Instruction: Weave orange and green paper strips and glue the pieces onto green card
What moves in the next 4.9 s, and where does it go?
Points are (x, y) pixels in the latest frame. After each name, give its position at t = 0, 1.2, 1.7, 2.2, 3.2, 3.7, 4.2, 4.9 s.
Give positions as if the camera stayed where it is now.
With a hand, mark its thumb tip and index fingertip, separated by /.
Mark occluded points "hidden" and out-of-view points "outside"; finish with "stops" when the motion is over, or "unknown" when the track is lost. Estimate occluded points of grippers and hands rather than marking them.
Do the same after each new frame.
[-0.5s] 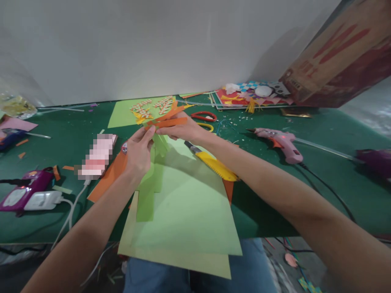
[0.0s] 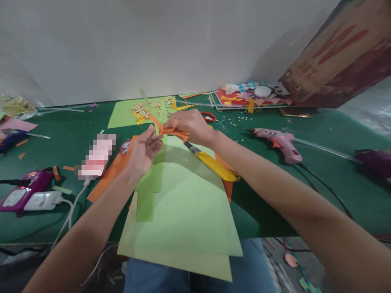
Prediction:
woven orange and green paper strips: (164, 129) (165, 135) (165, 138) (167, 138) (169, 133) stops
left hand: (152, 127)/(153, 132) (171, 136)/(162, 140) (172, 137)/(163, 133) (175, 137)/(162, 141) (166, 132)/(159, 131) (163, 130)/(159, 131) (163, 130)/(160, 132) (164, 131)/(162, 135)
right hand: (166, 126)/(164, 132) (167, 139)/(178, 140) (171, 140)/(178, 140) (172, 140)/(178, 140) (165, 128)/(172, 128) (164, 127)/(172, 127) (165, 132)/(178, 129) (165, 134)/(178, 131)

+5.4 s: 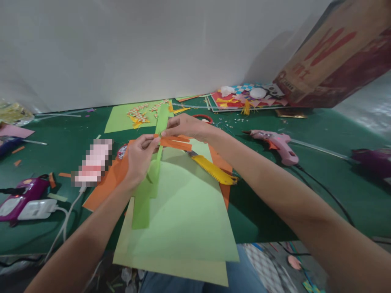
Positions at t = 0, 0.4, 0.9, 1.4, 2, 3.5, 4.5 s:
woven orange and green paper strips: (163, 139) (160, 138) (162, 141) (174, 139) (175, 139) (148, 135) (150, 133)
left hand: (161, 137)/(157, 140) (158, 135)/(154, 138) (163, 136)/(160, 141) (171, 149)/(167, 138) (170, 147)/(169, 145) (146, 133)/(142, 136) (149, 134)/(139, 136)
right hand: (161, 138)/(171, 136) (163, 147)/(175, 147) (168, 149)/(178, 148) (181, 148)/(187, 147) (180, 151)/(188, 148) (154, 145)/(149, 149) (159, 141)/(165, 152)

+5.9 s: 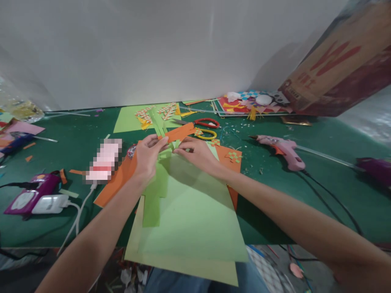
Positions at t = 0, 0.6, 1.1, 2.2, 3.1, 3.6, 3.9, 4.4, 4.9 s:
woven orange and green paper strips: (171, 136) (173, 138) (174, 135) (177, 138) (180, 142) (185, 148) (186, 150) stops
left hand: (170, 137)/(161, 137) (173, 138)/(163, 138) (171, 136)/(163, 138) (177, 139)/(167, 139) (178, 146)/(171, 144) (183, 153)/(176, 152) (189, 155)/(172, 160) (195, 158)/(174, 160) (194, 158)/(180, 161)
right hand: (174, 150)/(177, 159) (174, 151)/(181, 159) (172, 147)/(180, 155) (172, 146)/(181, 156) (186, 132)/(190, 129) (185, 138)/(188, 142) (189, 133)/(191, 137) (194, 125)/(198, 130) (183, 143)/(201, 146)

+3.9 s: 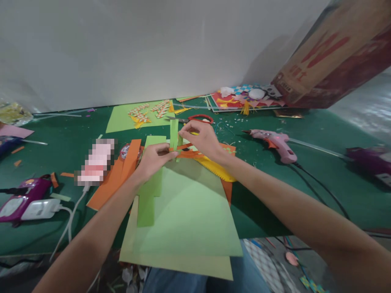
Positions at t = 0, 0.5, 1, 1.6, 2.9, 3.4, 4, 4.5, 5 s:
woven orange and green paper strips: (178, 148) (181, 149) (180, 148) (175, 145) (184, 148) (184, 146) (186, 142) (186, 142) (184, 145)
left hand: (181, 153)/(165, 159) (187, 156)/(166, 159) (186, 156)/(172, 160) (183, 150)/(174, 156) (188, 151)/(177, 158) (185, 147)/(180, 155) (181, 152)/(174, 146) (181, 151)/(175, 149) (184, 156)/(179, 148)
right hand: (180, 131)/(183, 135) (185, 123)/(189, 127) (175, 141)/(193, 144) (176, 144)/(181, 148) (179, 149)/(186, 148) (176, 147)/(188, 147) (179, 136)/(197, 137) (180, 137)/(198, 137) (178, 140)/(188, 143)

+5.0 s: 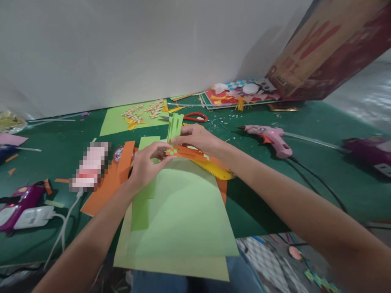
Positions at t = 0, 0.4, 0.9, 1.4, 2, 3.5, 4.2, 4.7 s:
left hand: (175, 157)/(171, 149) (170, 155)/(170, 148) (169, 154)/(172, 148) (168, 151)/(168, 143) (166, 148)/(168, 142) (175, 155)/(167, 152) (171, 151)/(162, 143) (171, 150)/(162, 147)
right hand: (169, 141)/(180, 144) (169, 142)/(178, 143) (170, 142)/(178, 144) (171, 144)/(176, 143) (170, 143)/(177, 143) (171, 152)/(174, 150) (173, 149)/(184, 150) (173, 149)/(183, 150)

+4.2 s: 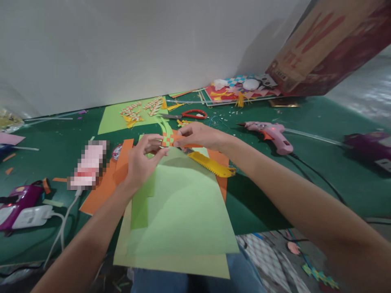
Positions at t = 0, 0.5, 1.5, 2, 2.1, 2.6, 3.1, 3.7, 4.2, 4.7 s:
left hand: (170, 149)/(161, 140) (170, 147)/(160, 144) (174, 150)/(164, 149) (170, 149)/(164, 149) (170, 149)/(164, 150) (168, 146)/(158, 142) (168, 145)/(158, 142) (168, 144)/(158, 142) (168, 144)/(159, 143) (170, 147)/(157, 140)

